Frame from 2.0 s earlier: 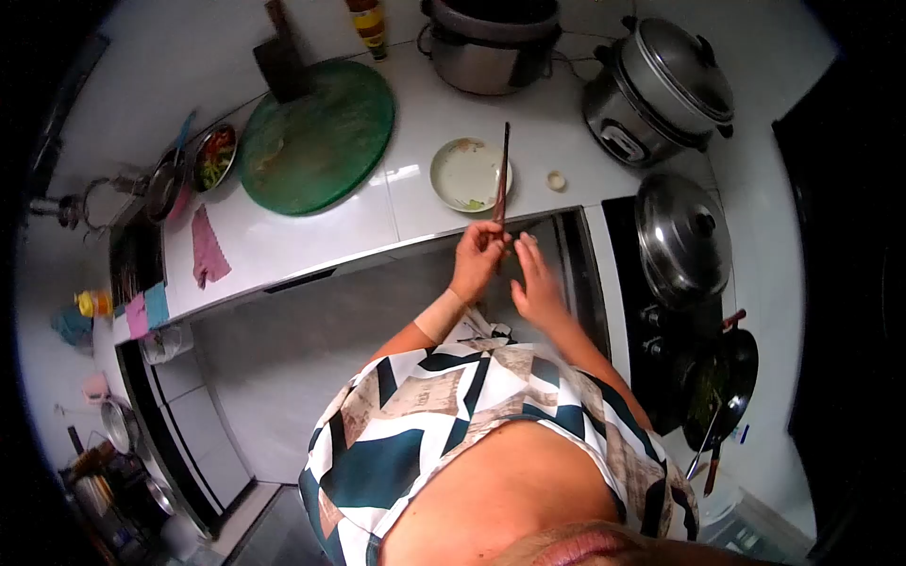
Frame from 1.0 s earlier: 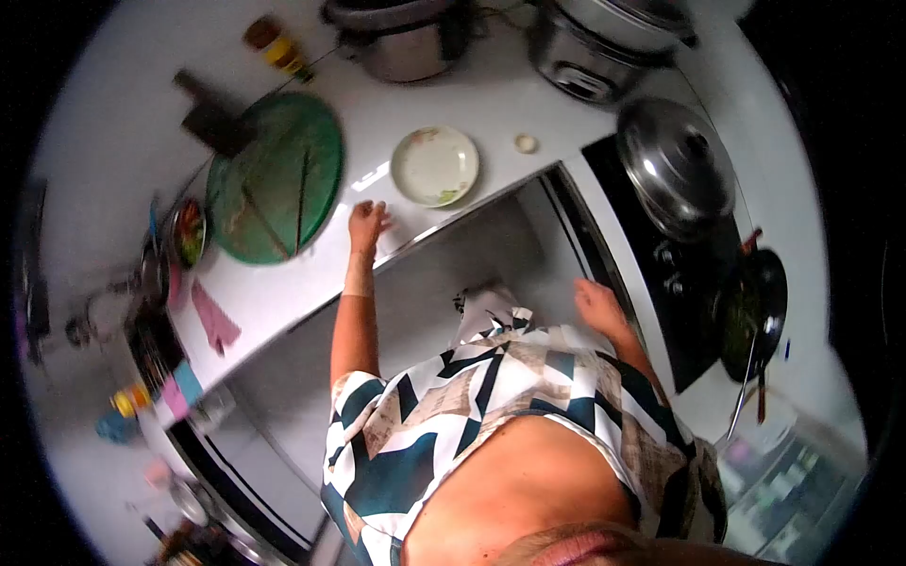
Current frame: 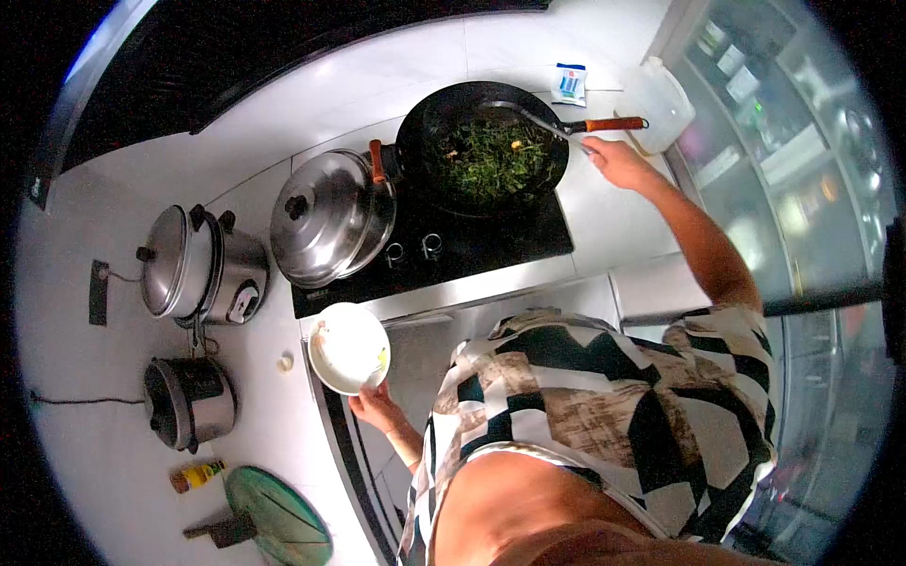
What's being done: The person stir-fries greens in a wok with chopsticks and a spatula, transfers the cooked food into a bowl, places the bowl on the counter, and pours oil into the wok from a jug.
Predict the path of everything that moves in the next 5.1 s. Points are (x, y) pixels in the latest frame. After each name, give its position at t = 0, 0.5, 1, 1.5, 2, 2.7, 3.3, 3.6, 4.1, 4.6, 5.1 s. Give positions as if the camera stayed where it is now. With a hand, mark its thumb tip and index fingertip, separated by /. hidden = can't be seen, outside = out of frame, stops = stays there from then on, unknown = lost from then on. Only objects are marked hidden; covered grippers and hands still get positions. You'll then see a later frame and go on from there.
white floral bowl: (348, 348) (434, 323) (382, 308) (374, 305) (376, 304) (376, 308) (392, 289) (393, 294) (390, 297) (392, 285) (400, 277)
long metal spatula: (545, 126) (511, 115) (519, 122) (524, 130) (521, 132) (486, 139) (530, 121) (475, 112) (497, 159) (497, 149) (524, 149)
stir-fried leafy greens: (491, 160) (490, 173) (493, 174) (484, 173) (480, 169) (471, 165) (470, 166) (452, 165) (458, 163) (455, 145) (457, 148)
left hand: (361, 385)/(354, 378) (445, 364)/(437, 361) (391, 351)/(384, 347) (378, 347)/(371, 343) (380, 346)/(373, 342) (379, 348)/(375, 347) (387, 335)/(383, 331) (388, 338)/(383, 334) (387, 342)/(384, 339) (383, 329)/(379, 326) (385, 322)/(382, 318)
right hand: (591, 155)/(585, 145) (532, 132)/(534, 135) (568, 135)/(565, 129) (583, 129)/(591, 126) (585, 118)/(586, 114) (566, 118)/(548, 120) (579, 120)/(592, 121) (544, 120)/(549, 116) (544, 156)/(560, 159) (546, 155)/(544, 176) (564, 152)/(582, 154)

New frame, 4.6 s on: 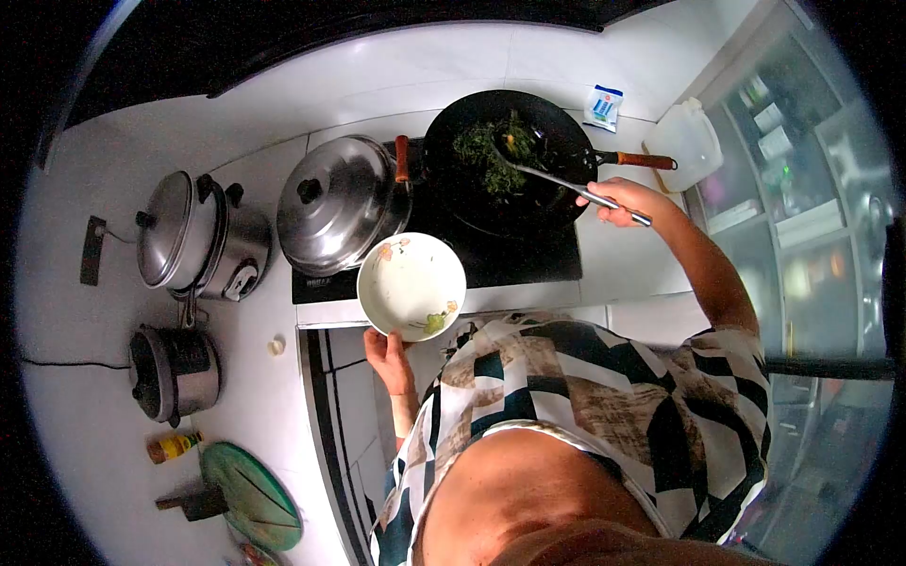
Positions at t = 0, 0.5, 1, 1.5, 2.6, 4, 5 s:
white floral bowl: (411, 287) (421, 282) (423, 264) (427, 266) (461, 209) (401, 253) (402, 252)
long metal spatula: (563, 183) (583, 184) (532, 174) (521, 183) (543, 203) (563, 168) (504, 186)
stir-fried leafy greens: (494, 151) (495, 155) (474, 139) (462, 156) (456, 208) (399, 253) (401, 252)
left hand: (394, 331)/(390, 326) (397, 325)/(393, 319) (406, 308)/(401, 300) (404, 305)/(398, 298) (442, 238)/(440, 227) (388, 298)/(374, 287) (385, 293)/(387, 280)
right hand: (590, 186)/(583, 206) (606, 186)/(623, 191) (559, 192)/(570, 201) (543, 197)/(548, 202) (597, 261)/(591, 234) (593, 176)/(602, 182) (534, 200)/(528, 196)

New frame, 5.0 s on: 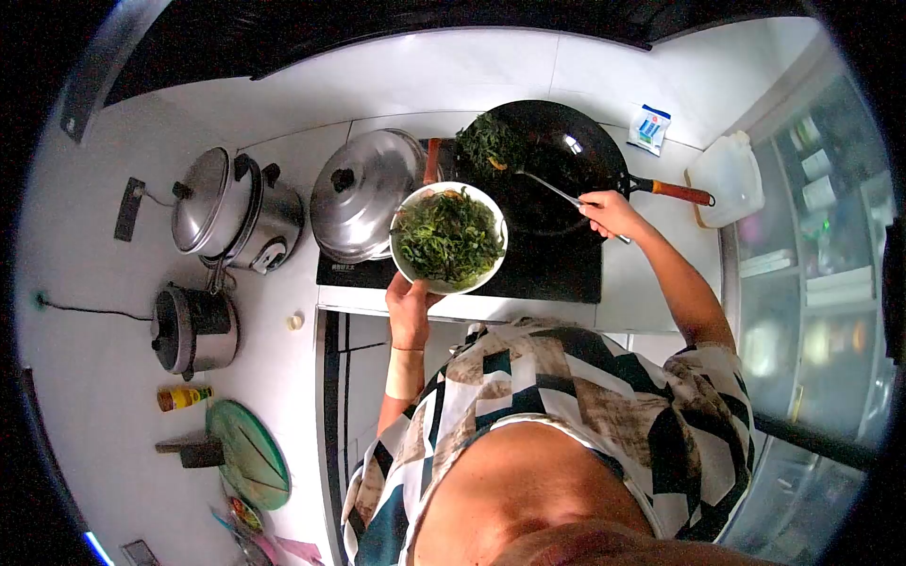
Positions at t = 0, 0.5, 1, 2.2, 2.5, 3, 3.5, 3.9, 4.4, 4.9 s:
white floral bowl: (449, 238) (465, 225) (502, 208) (493, 236) (490, 236) (481, 230) (464, 265) (469, 246) (525, 195) (539, 213)
long metal spatula: (553, 191) (598, 198) (592, 218) (583, 125) (623, 141) (645, 144) (645, 144) (645, 144) (645, 144) (634, 138)
stir-fried leafy greens: (447, 238) (464, 224) (502, 202) (492, 233) (489, 234) (478, 229) (462, 263) (468, 244) (524, 194) (539, 211)
left hand: (425, 276)/(429, 263) (438, 256)/(445, 243) (478, 232)/(484, 219) (476, 282)/(471, 266) (478, 288)/(467, 270) (471, 286)/(458, 268) (466, 316)/(449, 304) (463, 292)/(450, 282) (506, 238)/(503, 227) (520, 259)/(516, 247)
right hand: (584, 209)/(578, 204) (638, 244)/(631, 230) (649, 290)/(646, 255) (627, 136)/(607, 118) (667, 177)/(654, 148) (557, 156)/(543, 138) (516, 119)/(512, 104) (514, 148)/(514, 143) (605, 122)/(592, 106) (667, 183)/(665, 154)

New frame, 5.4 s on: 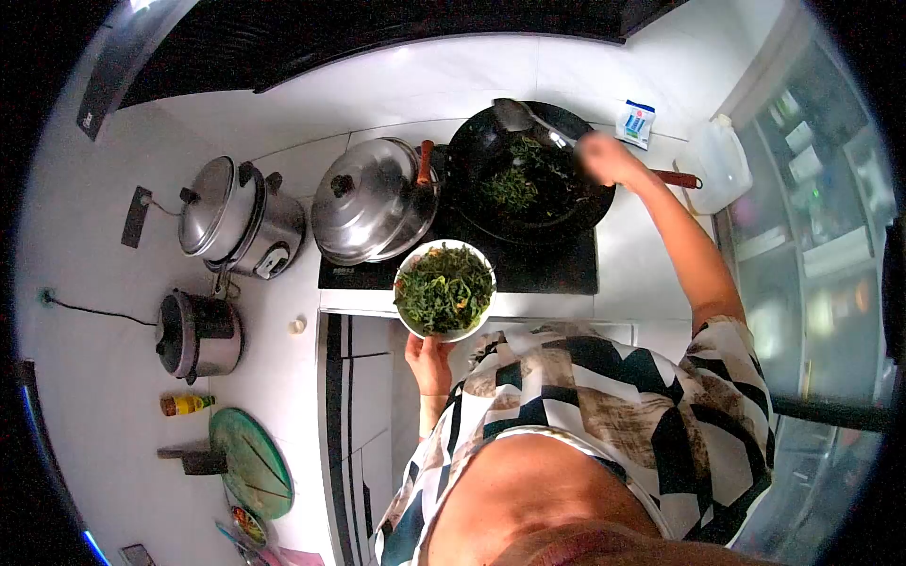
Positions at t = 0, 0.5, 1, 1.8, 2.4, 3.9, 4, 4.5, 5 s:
long metal spatula: (552, 130) (576, 137) (569, 171) (545, 190) (586, 175) (547, 195) (547, 200) (546, 262) (517, 286)
left hand: (434, 330)/(431, 320) (433, 330)/(430, 320) (421, 323)/(422, 313) (422, 319)/(421, 306) (418, 319)/(417, 305) (414, 324)/(415, 313) (415, 324)/(416, 313) (414, 319)/(420, 306) (423, 304)/(428, 292)
right hand: (586, 157)/(581, 157) (604, 162)/(597, 148) (593, 196)/(593, 188) (587, 212)/(582, 202) (617, 196)/(617, 188) (585, 203)/(577, 201) (583, 212)/(576, 209) (587, 333)/(579, 308) (568, 369)/(559, 343)

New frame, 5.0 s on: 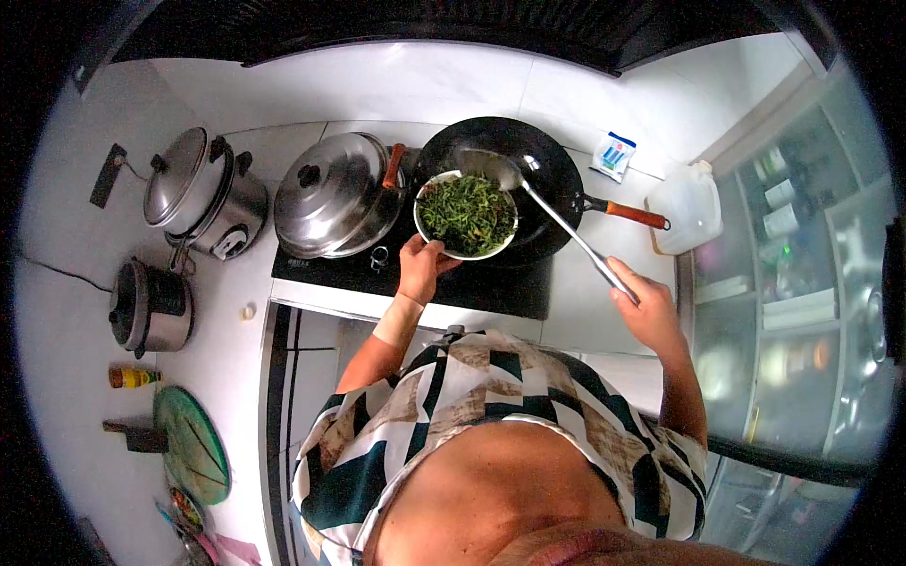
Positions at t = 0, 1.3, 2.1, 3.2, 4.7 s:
white floral bowl: (466, 216) (443, 237) (454, 240) (468, 239) (469, 243)
long metal spatula: (556, 219) (563, 133) (538, 132) (540, 149) (540, 149)
stir-fried leafy greens: (466, 214) (443, 234) (454, 237) (469, 237) (469, 241)
left hand: (439, 242)/(445, 233) (428, 275)/(426, 264) (434, 274)/(433, 264) (444, 266)/(446, 256) (447, 270)/(447, 257)
right hand: (618, 291)/(615, 256) (612, 159)/(597, 143) (590, 153)/(576, 140) (594, 158)/(588, 154) (589, 167)/(575, 156)

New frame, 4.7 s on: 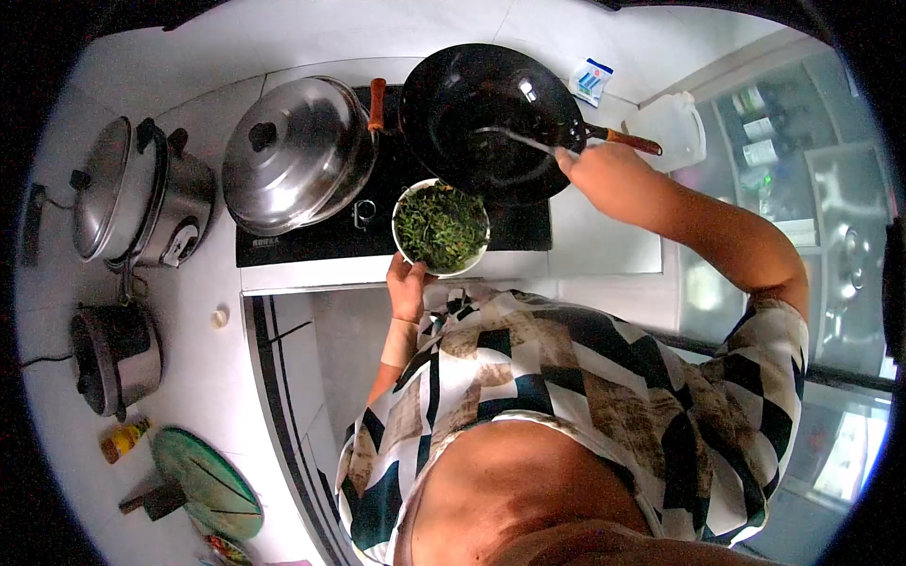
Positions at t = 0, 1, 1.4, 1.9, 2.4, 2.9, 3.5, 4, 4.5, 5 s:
white floral bowl: (440, 228) (444, 230) (441, 233) (440, 230) (441, 228) (442, 229) (440, 229) (442, 227) (420, 229) (422, 232)
long metal spatula: (528, 141) (554, 125) (505, 132) (558, 87) (568, 119) (563, 133) (584, 174) (552, 115) (483, 160) (517, 151)
stir-fried leafy greens: (440, 226) (444, 229) (441, 231) (441, 229) (441, 226) (442, 228) (439, 228) (442, 225) (418, 227) (417, 229)
left hand: (421, 263)/(418, 247) (423, 264)/(420, 246) (422, 269)/(419, 253) (420, 269)/(416, 251) (419, 266)/(418, 249) (418, 266)/(417, 249) (416, 265)/(415, 249) (434, 274)/(430, 260) (438, 271)/(423, 260) (448, 267)/(430, 261)
right hand: (590, 173)/(572, 152) (633, 158)/(617, 137) (578, 160)/(560, 148) (597, 112)/(584, 97) (628, 141)/(616, 128) (611, 152)/(607, 146) (690, 199)/(658, 171) (660, 159)/(638, 133) (562, 172)/(545, 153) (579, 171)/(563, 153)

